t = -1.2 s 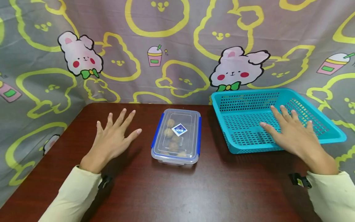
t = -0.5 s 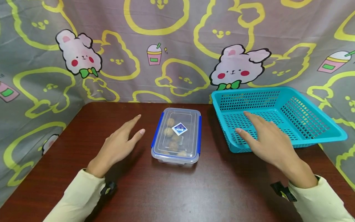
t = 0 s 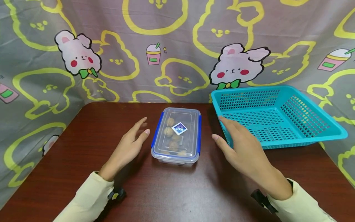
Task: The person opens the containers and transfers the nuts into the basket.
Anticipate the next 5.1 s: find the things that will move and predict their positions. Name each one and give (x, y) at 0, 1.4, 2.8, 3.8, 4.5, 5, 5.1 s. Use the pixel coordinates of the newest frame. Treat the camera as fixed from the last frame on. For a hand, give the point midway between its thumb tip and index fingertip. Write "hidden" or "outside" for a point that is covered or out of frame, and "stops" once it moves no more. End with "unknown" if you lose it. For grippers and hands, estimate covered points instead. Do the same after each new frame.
left hand: (147, 123) (159, 126) stops
right hand: (216, 126) (196, 128) (197, 128) unknown

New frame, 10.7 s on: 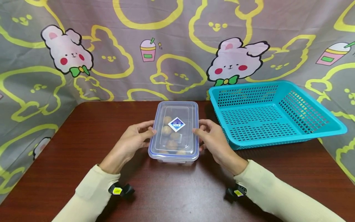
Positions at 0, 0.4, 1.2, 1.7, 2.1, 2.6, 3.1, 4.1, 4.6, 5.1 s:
clear plastic lid with blue seal: (175, 128) (175, 126) (175, 120) (176, 113) (174, 109) (176, 118) (176, 123) (155, 125) (137, 127) (127, 129)
left hand: (155, 127) (155, 124) (153, 120) (153, 120) (150, 117) (150, 117) (149, 119) (130, 119) (112, 119) (105, 123)
right hand: (194, 125) (195, 122) (195, 120) (196, 114) (197, 114) (196, 114) (195, 116) (177, 118) (162, 116) (151, 119)

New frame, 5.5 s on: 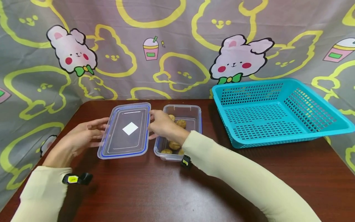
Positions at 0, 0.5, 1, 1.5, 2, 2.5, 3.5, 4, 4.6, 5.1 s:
clear plastic lid with blue seal: (126, 130) (122, 134) stops
left hand: (107, 125) (103, 128) (100, 130) (101, 129) (104, 123) (131, 119) (162, 137) (165, 138) stops
right hand: (148, 119) (139, 129) (134, 130) (132, 134) (133, 131) (153, 121) (172, 135) (170, 138) (168, 142) (169, 144)

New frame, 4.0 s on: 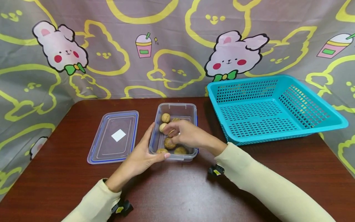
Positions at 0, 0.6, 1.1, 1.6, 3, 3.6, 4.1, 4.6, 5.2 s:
brown walnut: (170, 143) (169, 143) (166, 143) (165, 143) (196, 98) (223, 88) (227, 102) (225, 108) (227, 109)
right hand: (165, 138) (163, 142) (164, 144) (164, 144) (194, 98) (222, 88) (226, 101) (224, 107) (227, 102)

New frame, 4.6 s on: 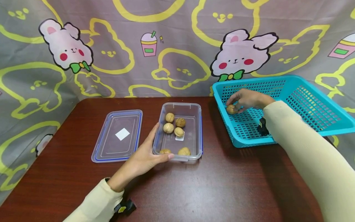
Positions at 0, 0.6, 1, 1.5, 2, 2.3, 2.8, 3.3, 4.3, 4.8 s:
light tan walnut: (165, 152) (165, 152) (165, 152) (165, 152) (165, 152) (165, 152) (164, 151) (166, 151) (181, 127) (210, 100)
right hand: (230, 108) (233, 103) (219, 92) (188, 122) (170, 139) (166, 147) (166, 152) (165, 153) (178, 128) (208, 100)

